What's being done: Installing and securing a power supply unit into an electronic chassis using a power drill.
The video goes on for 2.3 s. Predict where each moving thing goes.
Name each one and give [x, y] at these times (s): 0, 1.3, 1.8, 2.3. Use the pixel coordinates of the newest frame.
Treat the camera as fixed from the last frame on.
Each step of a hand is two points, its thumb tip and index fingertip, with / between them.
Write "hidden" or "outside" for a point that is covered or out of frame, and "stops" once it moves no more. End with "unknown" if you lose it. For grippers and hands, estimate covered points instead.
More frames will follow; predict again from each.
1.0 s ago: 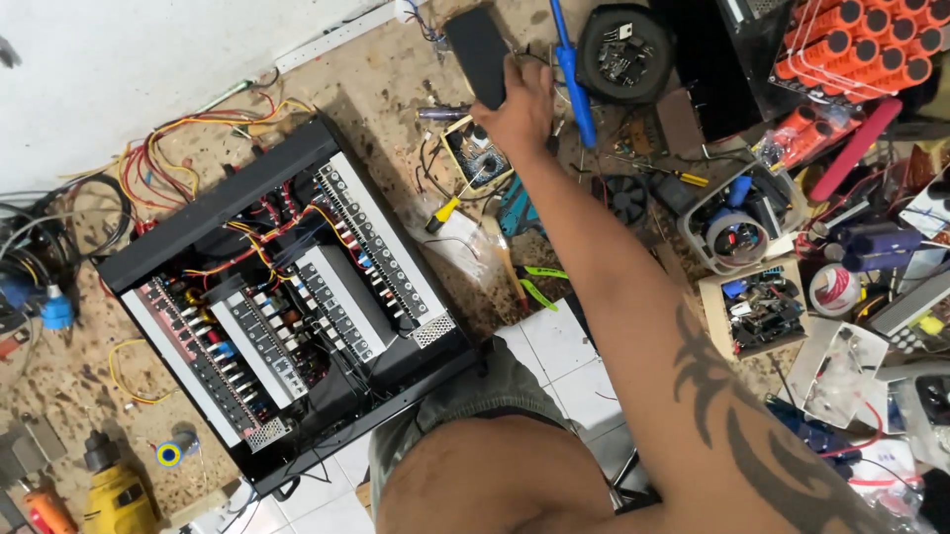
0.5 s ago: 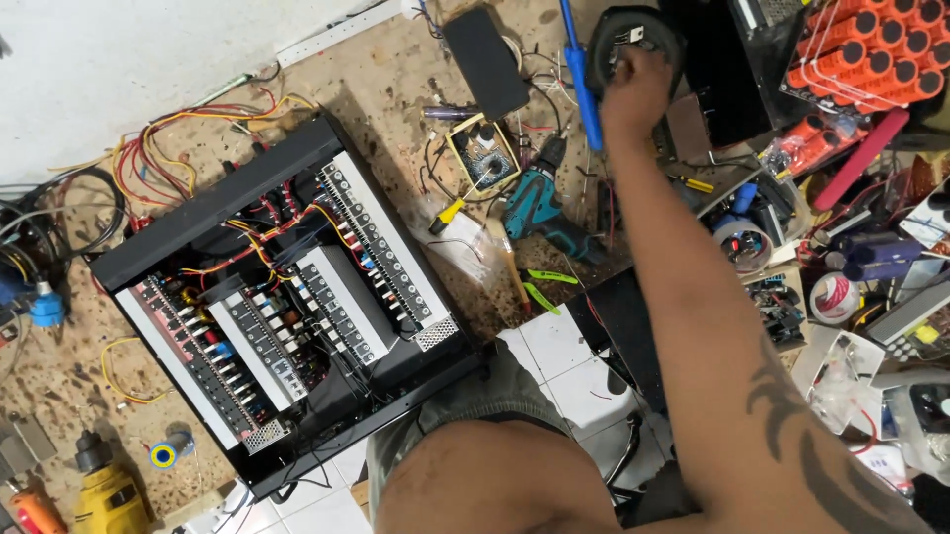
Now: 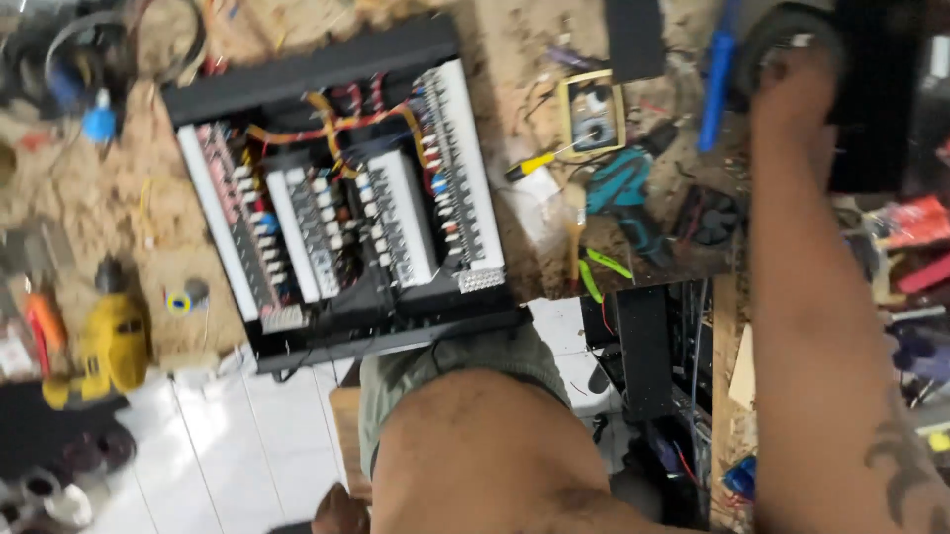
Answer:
small metal screws: hidden [597, 247] [522, 232] [500, 120]
left hand: [353, 495]/[348, 499] [285, 464]/[286, 452] [307, 483]/[312, 469] [326, 523]/[334, 514]
right hand: [777, 72]/[771, 62] [597, 248]/[597, 242] [525, 234]/[517, 225] [506, 122]/[491, 115]

